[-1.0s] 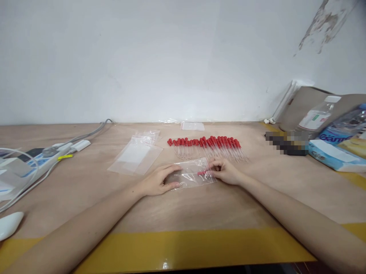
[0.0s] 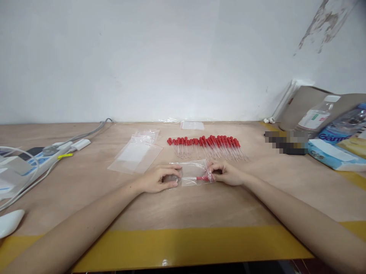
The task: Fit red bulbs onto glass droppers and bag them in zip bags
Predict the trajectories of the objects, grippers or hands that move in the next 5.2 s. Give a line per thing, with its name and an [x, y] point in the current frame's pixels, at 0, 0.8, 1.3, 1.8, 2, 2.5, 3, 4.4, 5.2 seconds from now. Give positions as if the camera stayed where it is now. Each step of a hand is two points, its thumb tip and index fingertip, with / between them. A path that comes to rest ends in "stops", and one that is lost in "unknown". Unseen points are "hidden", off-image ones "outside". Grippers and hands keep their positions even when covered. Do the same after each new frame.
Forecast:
glass dropper with red bulb: hidden hidden [211, 141] [210, 166] [205, 168] [199, 172] [192, 177] stops
glass dropper with red bulb: hidden hidden hidden hidden hidden hidden hidden [204, 145] [207, 169]
left hand: [176, 185]/[182, 177] [176, 183]/[184, 179] [177, 184]/[185, 177] [178, 184]/[185, 168] stops
right hand: [208, 178]/[207, 180] [194, 147]/[194, 143] [209, 142]/[212, 129] [215, 158]/[220, 157] [214, 169]/[216, 167] [212, 173]/[212, 170] [210, 184]/[204, 178] [201, 143]/[203, 142] [214, 165]/[212, 163]

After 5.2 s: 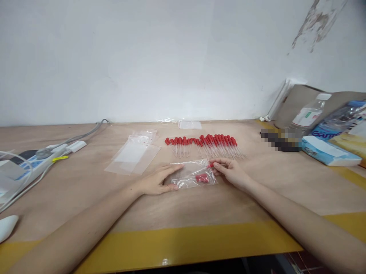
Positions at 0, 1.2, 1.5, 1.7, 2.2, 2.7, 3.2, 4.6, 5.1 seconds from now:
glass dropper with red bulb: [205, 168] [190, 174] stops
glass dropper with red bulb: hidden [203, 144] [208, 139] [223, 148] [203, 165] [191, 170] stops
glass dropper with red bulb: hidden hidden hidden hidden hidden hidden [211, 143] [201, 164] [191, 167]
right hand: [212, 164]/[210, 162] [201, 139]/[204, 137] [208, 132]/[209, 134] [225, 139]/[228, 134] [209, 163]/[212, 162] [208, 163]/[206, 165] [209, 137]/[210, 137] [209, 163]/[211, 161] [201, 161]/[205, 162]

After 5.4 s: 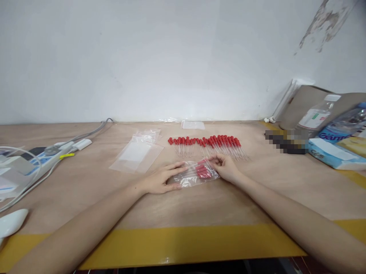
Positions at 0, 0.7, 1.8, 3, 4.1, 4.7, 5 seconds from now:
clear zip bag: [196, 173] [196, 174] [195, 173] [183, 169] [159, 146] stops
clear zip bag: [142, 158] [142, 158] [142, 158] [142, 158] [135, 155] [141, 146] [148, 144]
left hand: [181, 188]/[189, 168] [181, 188]/[189, 169] [181, 187]/[188, 167] [180, 162]/[178, 162] [150, 158]/[146, 164] [133, 143]/[133, 145] [134, 140]/[133, 141]
right hand: [208, 164]/[208, 162] [209, 166]/[204, 160] [206, 164]/[204, 166] [195, 172]/[195, 169] [206, 169]/[209, 170] stops

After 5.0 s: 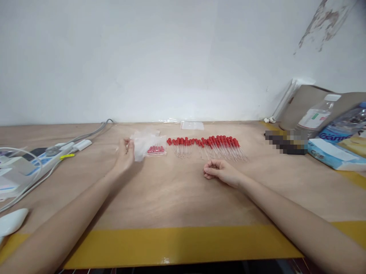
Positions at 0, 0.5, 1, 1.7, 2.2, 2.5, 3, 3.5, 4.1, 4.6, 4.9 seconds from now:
clear zip bag: [146, 145] [186, 180] [190, 180] [189, 180] [191, 178] [190, 178] [192, 179] [193, 180] [193, 177] stops
glass dropper with red bulb: hidden hidden [200, 149] [217, 161] [203, 170] [201, 176] [197, 178] [196, 182] [195, 182] [192, 185] [191, 185]
left hand: [132, 141]/[132, 142] [178, 192]/[186, 179] [179, 192]/[190, 182] [180, 193]/[189, 180] [180, 193]/[189, 176] [181, 193]/[190, 175] [180, 192]/[189, 178] [180, 194]/[189, 182] [180, 193]/[188, 180] [177, 191]/[184, 183] [177, 190]/[184, 183]
right hand: [204, 170]/[206, 171] [205, 149]/[203, 150] [196, 146]/[196, 144] [212, 159]/[222, 147] [212, 164]/[211, 165] [210, 179]/[205, 174] [207, 180]/[203, 178] [207, 181]/[204, 180] [203, 179]/[206, 179] [206, 177]/[212, 179] [209, 171]/[211, 167]

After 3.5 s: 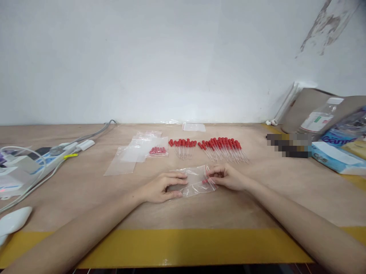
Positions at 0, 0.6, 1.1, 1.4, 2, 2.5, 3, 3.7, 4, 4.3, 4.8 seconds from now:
glass dropper with red bulb: hidden hidden hidden hidden [203, 150] [220, 159] [207, 170] [199, 179] [194, 181] stops
left hand: [181, 195]/[190, 183] [182, 194]/[190, 181] [179, 192]/[186, 184] [179, 191]/[186, 184] [178, 190]/[186, 185] [178, 191]/[187, 182] [179, 190]/[187, 173] [179, 190]/[187, 173] [178, 190]/[187, 178] [179, 189]/[186, 182] [178, 189]/[186, 181]
right hand: [209, 182]/[206, 181] [205, 180]/[208, 181] [208, 178]/[214, 180] [211, 172]/[213, 168] [200, 150]/[200, 148] [219, 152]/[225, 139] [216, 166]/[218, 164] [210, 179]/[210, 178] [208, 176]/[203, 179] [210, 152]/[208, 151] [207, 148]/[205, 142]

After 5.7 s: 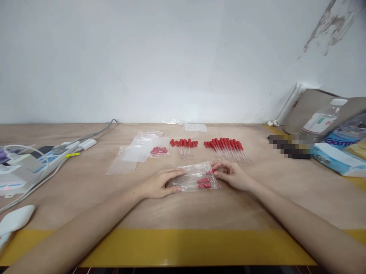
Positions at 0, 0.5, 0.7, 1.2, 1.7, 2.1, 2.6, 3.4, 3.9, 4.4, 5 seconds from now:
glass dropper with red bulb: [206, 174] [196, 178] [192, 178] stops
glass dropper with red bulb: hidden hidden hidden [198, 147] [221, 159] [206, 168] [191, 174] stops
glass dropper with red bulb: hidden hidden hidden hidden hidden hidden hidden [213, 147] [213, 163] [193, 171] [191, 170]
left hand: [180, 190]/[188, 172] [181, 190]/[189, 178] [180, 190]/[188, 179] [180, 190]/[188, 180] [180, 190]/[188, 179] [180, 189]/[188, 170] [180, 190]/[188, 175] unknown
right hand: [214, 174]/[214, 172] [211, 167]/[207, 169] [208, 152]/[207, 151] [195, 140]/[196, 143] [225, 148]/[229, 150] [210, 170]/[213, 166] [211, 161]/[209, 161] [216, 139]/[219, 134] [219, 159]/[225, 158] [203, 166]/[202, 168] [204, 166]/[206, 170]

